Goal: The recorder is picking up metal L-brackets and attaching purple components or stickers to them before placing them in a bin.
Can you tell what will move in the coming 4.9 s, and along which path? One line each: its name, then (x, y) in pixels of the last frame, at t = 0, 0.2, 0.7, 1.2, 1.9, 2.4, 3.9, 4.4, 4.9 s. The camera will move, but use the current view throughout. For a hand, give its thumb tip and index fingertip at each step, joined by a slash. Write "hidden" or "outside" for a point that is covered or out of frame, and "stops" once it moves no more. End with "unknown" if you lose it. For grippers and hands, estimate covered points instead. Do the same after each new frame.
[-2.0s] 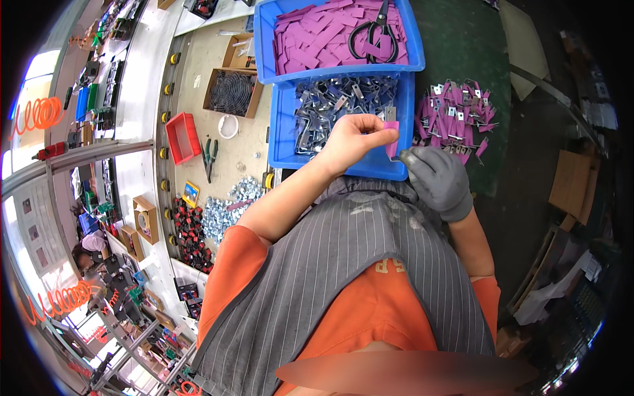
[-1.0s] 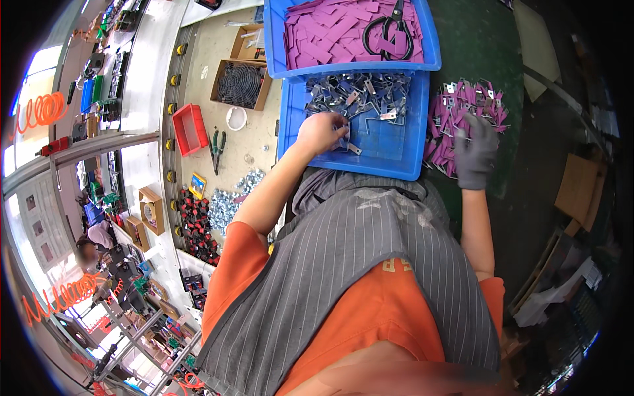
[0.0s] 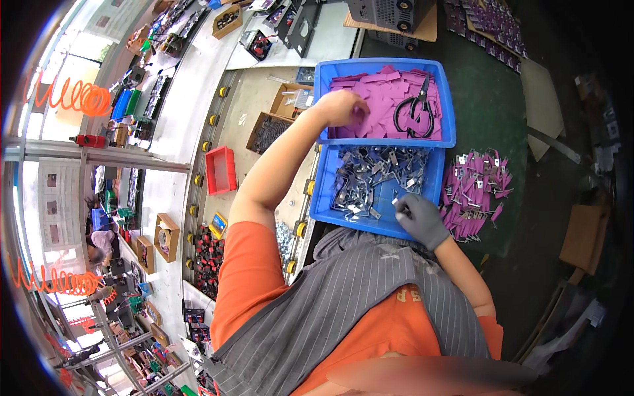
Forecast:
metal L-bracket: (397, 201) (405, 204) (402, 195) (397, 201) (420, 222) (417, 233) hidden hidden hidden
purple sleeve: hidden hidden (356, 92) (339, 89) (401, 199) (408, 227) hidden hidden hidden
metal L-bracket: hidden hidden hidden hidden hidden hidden (398, 193) (409, 199) (410, 199)
left hand: (357, 116)/(366, 110) (352, 91)/(364, 86) (363, 94)/(362, 93) (348, 93)/(346, 96) (402, 205)/(396, 198) (405, 232)/(412, 224) (387, 183)/(392, 180) (366, 91)/(369, 88) (362, 86)/(366, 92)
right hand: (403, 215)/(403, 208) (410, 217)/(411, 210) (417, 205)/(408, 200) (415, 206)/(409, 200) (447, 246)/(439, 242) (437, 227)/(430, 217) (420, 208)/(407, 196) (420, 216)/(414, 209) (422, 213)/(417, 199)

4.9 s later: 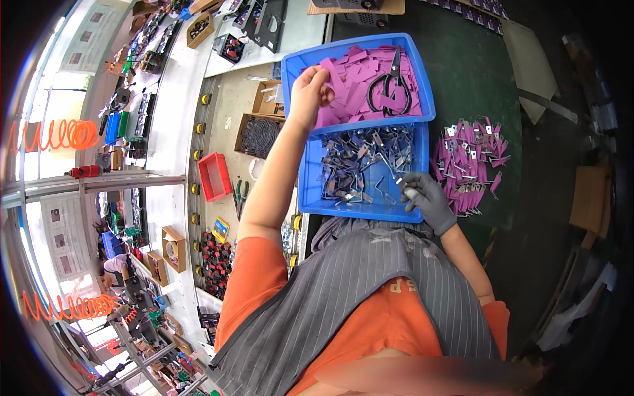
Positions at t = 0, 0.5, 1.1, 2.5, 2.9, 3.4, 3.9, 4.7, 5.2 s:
metal L-bracket: (397, 178) (418, 183) (408, 222) hidden hidden hidden hidden hidden hidden
purple sleeve: (330, 73) (386, 170) (394, 199) hidden hidden hidden hidden hidden hidden
metal L-bracket: hidden hidden hidden (391, 199) (391, 175) (394, 178) (394, 178) (414, 184) (412, 207)
purple sleeve: hidden hidden hidden hidden hidden hidden hidden (384, 154) (393, 179)
left hand: (328, 71)/(334, 76) (386, 173)/(384, 169) (395, 202)/(398, 190) (391, 191)/(391, 189) (392, 175)/(391, 179) (355, 87)/(350, 84) (361, 99)/(355, 93) (379, 158)/(381, 157) (390, 182)/(387, 180)
right hand: (412, 191)/(405, 177) (450, 195)/(443, 186) (444, 238)/(435, 231) (446, 172)/(444, 161) (416, 196)/(416, 176) (416, 197)/(410, 187) (415, 192)/(409, 185) (442, 197)/(438, 184) (450, 224)/(448, 210)

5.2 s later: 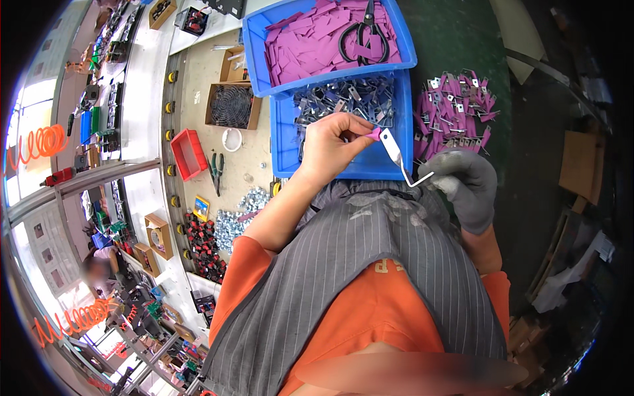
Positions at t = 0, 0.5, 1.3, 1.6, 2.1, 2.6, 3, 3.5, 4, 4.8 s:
purple sleeve: (374, 134) (375, 150) (386, 150) hidden hidden hidden hidden hidden hidden hidden
metal L-bracket: hidden hidden hidden hidden (367, 151) (378, 141) (375, 141) (375, 143) (378, 144) (394, 156)
purple sleeve: hidden hidden hidden hidden hidden hidden hidden (298, 54) (326, 84) (381, 154)
left hand: (371, 137)/(368, 134) (377, 160)/(382, 143) (384, 160)/(388, 148) (336, 149)/(339, 146) (365, 149)/(361, 146) (293, 57)/(289, 57) (286, 50)/(286, 49) (304, 46)/(302, 45) (325, 93)/(319, 90) (376, 157)/(385, 141)
right hand: (444, 180)/(440, 164) (439, 159)/(429, 146) (414, 151)/(410, 143) (480, 136)/(482, 126) (425, 142)/(424, 124) (391, 162)/(389, 153) (390, 158)/(388, 151) (390, 152)/(383, 142) (405, 149)/(393, 138) (415, 150)/(406, 137)

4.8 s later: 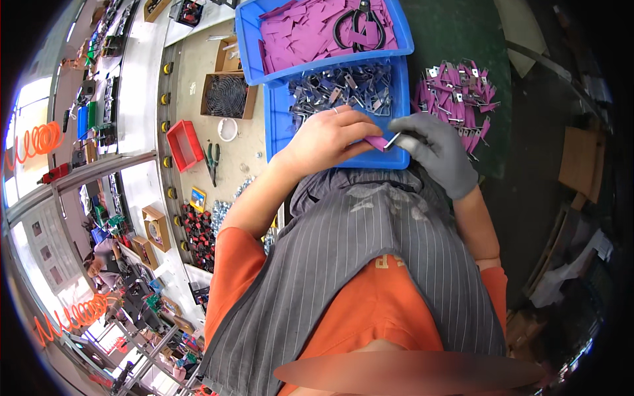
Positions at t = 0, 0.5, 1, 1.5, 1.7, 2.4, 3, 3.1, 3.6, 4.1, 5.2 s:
metal L-bracket: (388, 145) (410, 115) hidden hidden hidden hidden hidden hidden hidden hidden hidden
purple sleeve: (375, 143) (409, 113) hidden hidden hidden hidden hidden hidden hidden hidden hidden
metal L-bracket: hidden hidden hidden (357, 114) (363, 120) (374, 143) (390, 120) (386, 124) (395, 139) (404, 138) hidden
purple sleeve: hidden hidden hidden hidden hidden hidden (352, 101) (357, 111) (363, 116) (365, 125) hidden
left hand: (370, 146)/(379, 129) (342, 131)/(343, 124) (336, 124)/(338, 121) (342, 104)/(340, 96) (349, 105)/(346, 102) (322, 52)/(312, 47) (354, 107)/(347, 105) (358, 115)/(352, 112) (366, 123)/(359, 114) (369, 135)/(370, 119) (327, 123)/(329, 117)
right hand: (410, 138)/(400, 125) (429, 137)/(428, 126) (453, 123)/(457, 110) (411, 129)/(409, 116) (384, 122)/(382, 106) (391, 145)/(388, 143) (416, 146)/(410, 127) (418, 149)/(415, 127) (427, 160)/(424, 131) (435, 150)/(432, 121) (463, 120)/(466, 109)

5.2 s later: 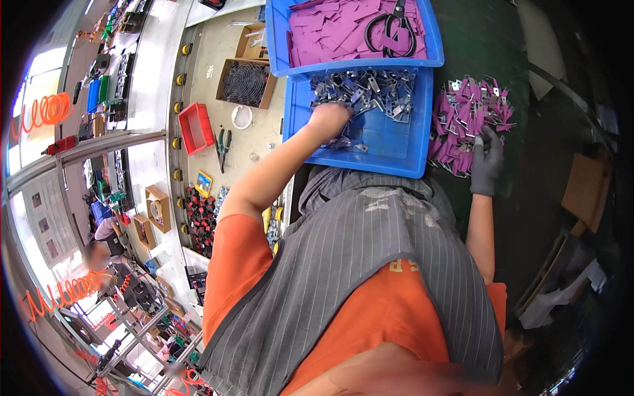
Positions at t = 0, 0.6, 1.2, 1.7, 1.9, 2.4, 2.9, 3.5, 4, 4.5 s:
metal L-bracket: hidden hidden (392, 136) (393, 137) (397, 145) (428, 147) (432, 158) (424, 167) (416, 168) (423, 140)
purple sleeve: hidden hidden hidden (368, 44) (387, 77) (397, 111) (400, 122) (399, 146) (405, 165) (423, 141)
left hand: (345, 121)/(348, 115) (369, 132)/(365, 133) (400, 47)/(400, 40) (377, 39)/(377, 44) (383, 80)/(383, 80) (389, 116)/(383, 114) (393, 127)/(388, 121) (399, 152)/(406, 139) (402, 168)/(406, 161) (397, 137)/(401, 124)
right hand: (481, 137)/(486, 127) (432, 140)/(431, 128) (415, 155)/(406, 146) (415, 149)/(405, 140) (420, 147)/(412, 136) (467, 180)/(460, 165) (471, 182)/(465, 169) (461, 166)/(449, 155) (429, 165)/(423, 155) (442, 170)/(439, 157)

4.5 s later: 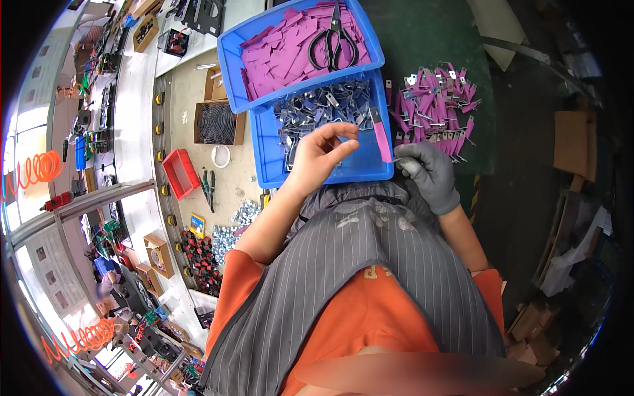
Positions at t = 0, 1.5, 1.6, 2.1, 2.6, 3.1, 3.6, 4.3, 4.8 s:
metal L-bracket: hidden hidden hidden hidden (332, 161) (350, 145) (364, 143) (370, 151) hidden
purple sleeve: hidden hidden hidden hidden hidden (295, 64) (342, 121) (359, 145) hidden
left hand: (357, 144)/(358, 131) (334, 165)/(331, 159) (330, 166)/(330, 160) (297, 65)/(290, 60) (285, 58)/(282, 51) (292, 67)/(294, 68) (337, 124)/(332, 123) (355, 155)/(363, 142) (311, 156)/(310, 145)
right hand: (406, 164)/(402, 152) (364, 156)/(352, 146) (355, 158)/(346, 152) (338, 162)/(336, 158) (353, 169)/(348, 163) (371, 149)/(360, 142) (415, 158)/(401, 142) (389, 149)/(385, 138) (456, 123)/(458, 112)

